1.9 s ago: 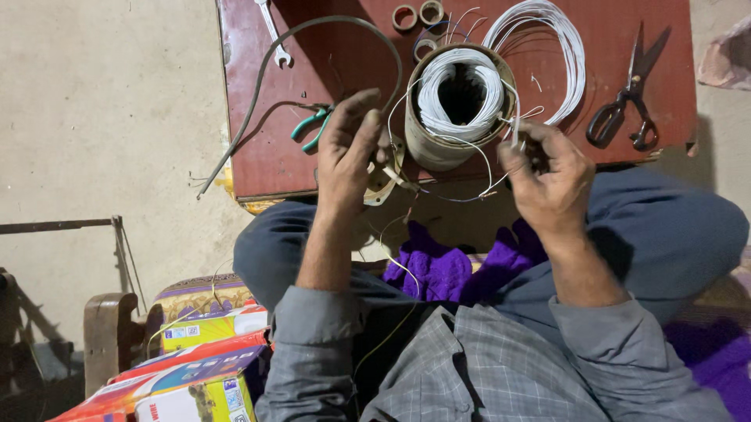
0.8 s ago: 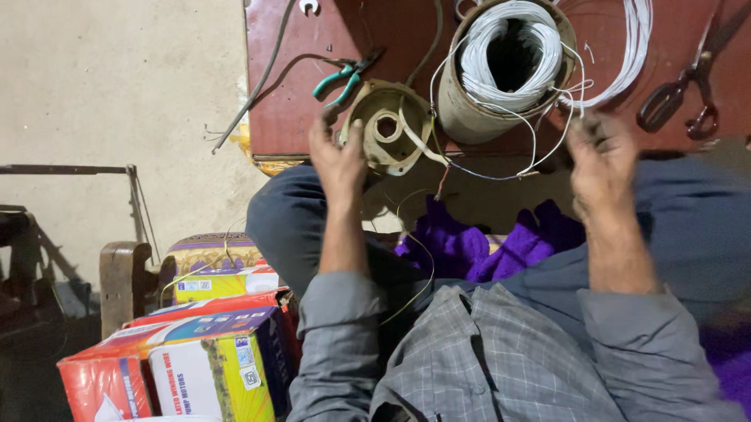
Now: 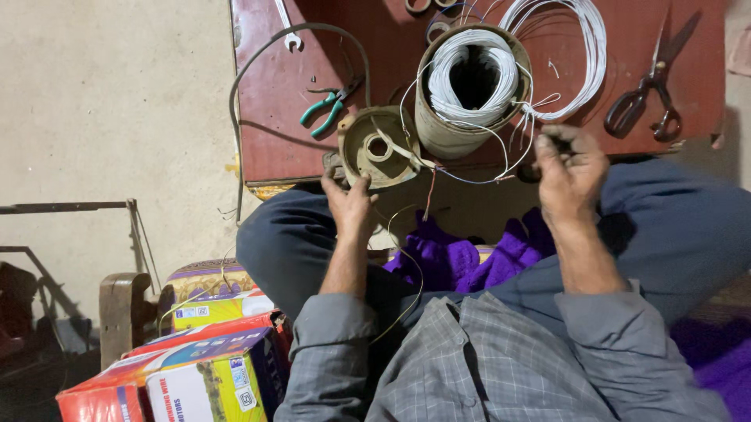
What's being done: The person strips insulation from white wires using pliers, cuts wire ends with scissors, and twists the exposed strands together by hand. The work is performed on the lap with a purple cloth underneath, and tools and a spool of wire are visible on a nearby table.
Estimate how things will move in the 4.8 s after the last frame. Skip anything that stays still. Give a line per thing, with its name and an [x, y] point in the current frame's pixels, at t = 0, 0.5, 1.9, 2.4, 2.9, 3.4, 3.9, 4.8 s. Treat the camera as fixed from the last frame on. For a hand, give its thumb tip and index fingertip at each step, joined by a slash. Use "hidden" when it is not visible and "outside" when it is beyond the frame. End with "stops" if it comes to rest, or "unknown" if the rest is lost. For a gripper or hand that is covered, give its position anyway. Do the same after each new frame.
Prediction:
grey power cable with coloured leads: [367, 80] [364, 73] [366, 76] [360, 78] [342, 84] [337, 81] [359, 84] [369, 92]
white motor lead wire: [530, 122] [530, 122] [514, 141] [516, 137] [498, 145] [498, 145] [511, 150] [493, 164]
white lead spliced to blue wire: [502, 178] [502, 178] [502, 178] [502, 178] [460, 157] [399, 93] [438, 119] [438, 119]
left hand: [367, 176]/[340, 168] [402, 185]/[400, 175] [433, 201]/[446, 187] [413, 202]/[422, 179] [411, 214]/[423, 193] [424, 205]/[439, 180] [446, 194]/[460, 178] [463, 199]/[475, 187]
right hand: [539, 142]/[544, 134] [536, 145]/[561, 121] [509, 189]/[512, 180] [493, 179]/[530, 137] [465, 147]/[454, 135] [414, 103]/[396, 75] [493, 192]/[507, 166] [476, 218]/[481, 206]

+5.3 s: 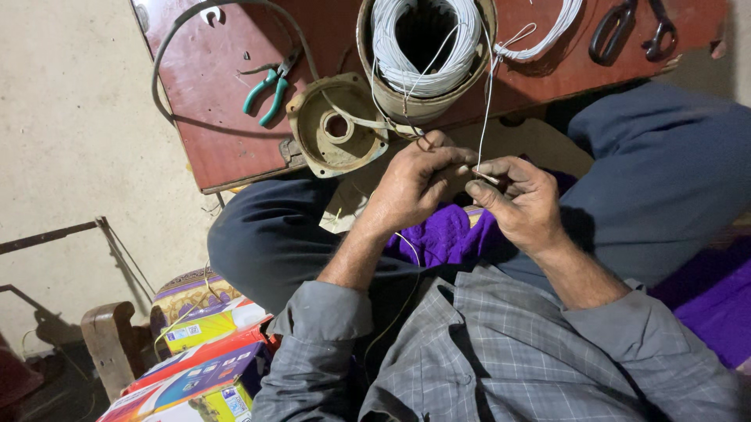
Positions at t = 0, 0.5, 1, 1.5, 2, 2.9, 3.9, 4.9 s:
grey power cable with coloured leads: [311, 60] [312, 59] [314, 61] [315, 60] [318, 64] [313, 58] [306, 33] [280, 38]
white motor lead wire: [485, 123] [487, 125] [490, 125] [485, 123] [487, 127] [472, 123] [475, 120] [458, 122]
left hand: [461, 172]/[472, 157] [466, 172]/[475, 158] [468, 172]/[478, 158] [465, 173]/[481, 172] [468, 172]/[481, 168] [459, 176]/[461, 177] [450, 141]/[460, 131] [440, 139]/[448, 137]
right hand: [474, 190]/[478, 174] [479, 188]/[482, 176] [489, 181]/[483, 180] [480, 187]/[487, 184] [478, 195]/[491, 186] [484, 191]/[479, 175] [468, 129]/[477, 115] [458, 127]/[463, 115]

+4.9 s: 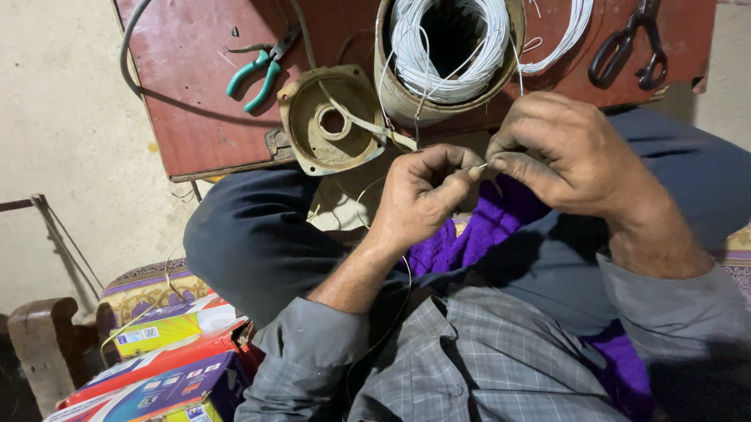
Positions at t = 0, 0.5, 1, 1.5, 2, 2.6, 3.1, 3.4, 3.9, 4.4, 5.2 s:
grey power cable with coloured leads: [309, 48] [309, 49] [311, 47] [313, 48] [326, 53] [332, 64] [327, 54] [330, 52] [338, 72] stops
white motor lead wire: [493, 158] [492, 159] [499, 156] [498, 159] [594, 124] [585, 150] [563, 141] [555, 141] [544, 163] [536, 169] [546, 207]
left hand: [470, 173]/[478, 171] [473, 170]/[484, 171] [473, 172]/[493, 164] [475, 173]/[482, 177] [463, 218]/[458, 217] [503, 239]/[489, 227] [494, 223]/[495, 209] [489, 230]/[513, 210] [546, 166]/[542, 164] [542, 164]/[541, 175] [549, 267]/[547, 283]
right hand: [494, 165]/[500, 152] [493, 164]/[498, 153] [504, 159]/[507, 150] [500, 162]/[505, 150] [586, 161]/[585, 149] [563, 215]/[565, 199] [567, 139]/[585, 98] [555, 134]/[543, 117] [551, 227]/[538, 204] [557, 329]/[540, 316] [564, 252]/[547, 240]

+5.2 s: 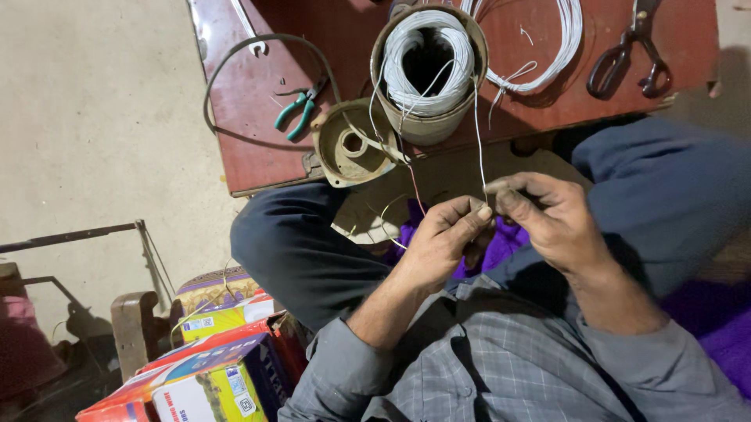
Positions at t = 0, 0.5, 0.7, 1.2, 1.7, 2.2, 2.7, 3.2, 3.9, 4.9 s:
grey power cable with coloured leads: [332, 80] [332, 80] [332, 80] [332, 89] [333, 89] [330, 91] [330, 91] [330, 91] [322, 77] [314, 88]
white motor lead wire: [481, 158] [481, 150] [479, 149] [467, 148] [464, 148] [465, 150] [465, 150] [465, 148] [453, 133] [434, 147]
left hand: [485, 208]/[489, 227] [481, 284]/[475, 278] [412, 224]/[407, 215] [424, 197]/[431, 181] [441, 191]/[445, 175] [443, 193]/[441, 176] [445, 191]/[443, 174] [441, 191]/[442, 174] [442, 176]/[450, 171] [429, 183]/[437, 180]
right hand: [503, 198]/[491, 191] [484, 202]/[483, 189] [479, 204]/[479, 190] [460, 207]/[460, 193] [456, 205]/[459, 196] [457, 206]/[461, 196] [457, 204]/[462, 195] [459, 189]/[463, 193] [453, 180]/[456, 192] [438, 192]/[438, 178]

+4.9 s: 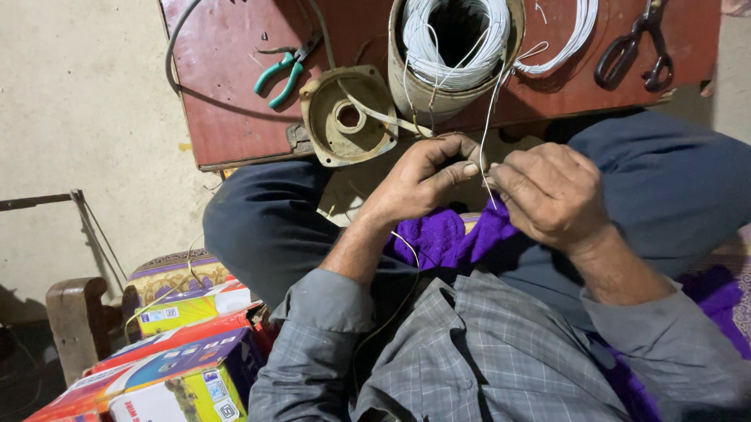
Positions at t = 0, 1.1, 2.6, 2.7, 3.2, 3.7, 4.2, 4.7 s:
grey power cable with coloured leads: [327, 46] [330, 52] [331, 51] [336, 46] [351, 43] [351, 44] [336, 39] [344, 34]
white motor lead wire: [486, 129] [484, 132] [493, 130] [487, 132] [510, 128] [547, 106] stops
left hand: [477, 172]/[483, 168] [475, 170]/[480, 170] [472, 181]/[474, 167] [464, 185]/[471, 169] [466, 181]/[459, 173] [462, 186]/[468, 171] [462, 183]/[466, 165] [465, 168]/[459, 164]
right hand: [489, 182]/[496, 167] [495, 189]/[507, 166] [499, 177]/[506, 168] [501, 182]/[508, 173] [541, 173]/[545, 162] [484, 184]/[488, 185] [525, 161]/[533, 169] [483, 180]/[492, 154]

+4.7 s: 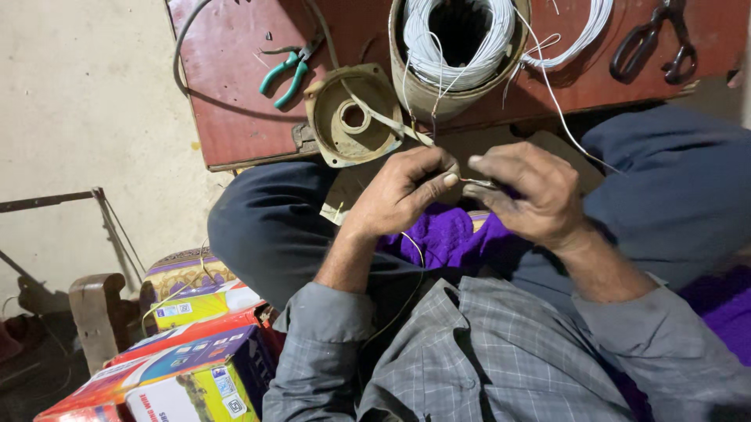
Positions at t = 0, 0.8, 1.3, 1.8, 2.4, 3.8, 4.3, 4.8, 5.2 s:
black-handled scissors: [662, 19] [662, 19] outside outside [627, 190] [553, 204] [556, 206] [582, 197] [567, 199]
grey power cable with coloured leads: [331, 47] [367, 33] outside outside [341, 36] [332, 52] [326, 51] stops
white motor lead wire: [557, 109] [557, 109] [557, 109] [557, 109] [557, 109] [485, 131] [482, 126] [485, 122] [487, 123]
left hand: [455, 180]/[450, 174] [478, 180]/[472, 166] [498, 138]/[493, 109] [491, 140]/[487, 113] [469, 191]/[471, 171] [496, 236]/[471, 203] [472, 191]/[473, 180] [455, 191]/[471, 182] [460, 195]/[478, 188]
right hand: [476, 190]/[482, 166] [723, 49]/[740, 40] outside outside [627, 200]/[626, 177] [523, 223]/[528, 208] [521, 224]/[531, 218] [543, 211]/[562, 202] [528, 203]/[549, 195]

